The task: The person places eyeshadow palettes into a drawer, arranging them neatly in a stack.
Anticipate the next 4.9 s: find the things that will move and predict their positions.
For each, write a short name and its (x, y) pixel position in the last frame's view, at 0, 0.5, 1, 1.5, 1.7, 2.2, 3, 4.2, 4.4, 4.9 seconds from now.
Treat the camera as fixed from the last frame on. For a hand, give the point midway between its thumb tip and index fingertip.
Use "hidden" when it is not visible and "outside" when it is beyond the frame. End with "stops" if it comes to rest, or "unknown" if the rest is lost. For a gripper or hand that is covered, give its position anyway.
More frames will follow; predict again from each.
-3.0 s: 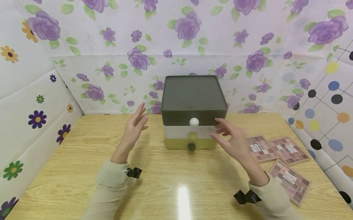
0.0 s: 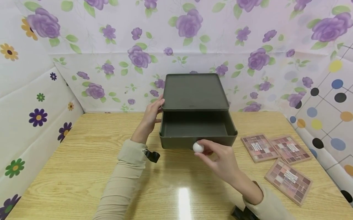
pink eyeshadow palette: (260, 148) (260, 148) (260, 148) (260, 148) (260, 148) (260, 148) (258, 147) (252, 147) (252, 146) (259, 128)
left hand: (162, 98) (164, 101) (164, 102) (164, 101) (164, 102) (164, 101) (164, 101) (162, 105) stops
right hand: (195, 148) (195, 157) (210, 156) (249, 136) (251, 132) (248, 140) (249, 153) (246, 150) (248, 148) (258, 133)

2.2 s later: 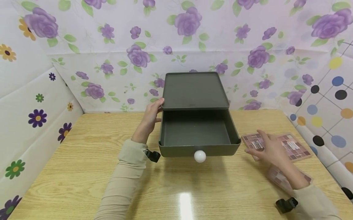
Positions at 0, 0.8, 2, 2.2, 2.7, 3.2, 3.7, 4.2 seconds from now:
pink eyeshadow palette: (259, 145) (258, 145) (253, 145) (253, 145) (259, 127) (260, 119) (246, 119) (227, 124)
right hand: (248, 139) (249, 152) (246, 148) (248, 146) (259, 132) (262, 125) (253, 126) (236, 128)

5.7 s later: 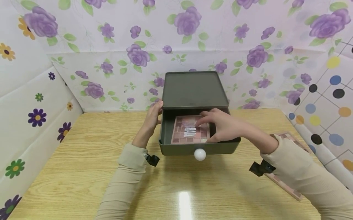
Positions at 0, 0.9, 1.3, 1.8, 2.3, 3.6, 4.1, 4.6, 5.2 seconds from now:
pink eyeshadow palette: (191, 130) (181, 134) stops
right hand: (198, 133) (190, 138) (202, 130) (226, 124) (243, 122) (261, 128) (273, 134) (278, 143) (280, 145)

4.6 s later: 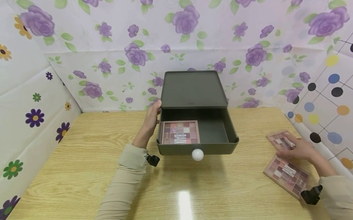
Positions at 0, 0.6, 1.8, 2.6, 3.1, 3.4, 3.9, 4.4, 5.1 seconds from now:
pink eyeshadow palette: (286, 144) (287, 144) (285, 133) (285, 127) (283, 123) (280, 122) (271, 118) (255, 114) (227, 120)
right hand: (277, 142) (279, 144) (281, 135) (281, 128) (281, 126) (278, 125) (269, 123) (255, 119) (231, 125)

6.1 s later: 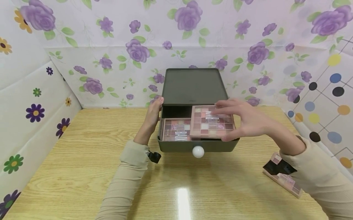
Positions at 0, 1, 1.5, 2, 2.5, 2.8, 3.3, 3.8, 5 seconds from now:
pink eyeshadow palette: (212, 122) (195, 127) (188, 127) (182, 128) stops
right hand: (214, 125) (197, 130) (192, 127) (187, 127) (187, 131) (189, 129) (211, 124) (229, 127) (258, 141)

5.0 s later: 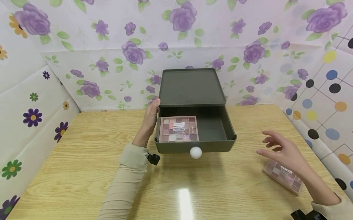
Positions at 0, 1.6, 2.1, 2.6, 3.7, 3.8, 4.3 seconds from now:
pink eyeshadow palette: (285, 174) (285, 174) (285, 174) (284, 174) (283, 168) (283, 167) (283, 156)
right hand: (255, 140) (291, 175) (295, 179) (295, 175) unknown

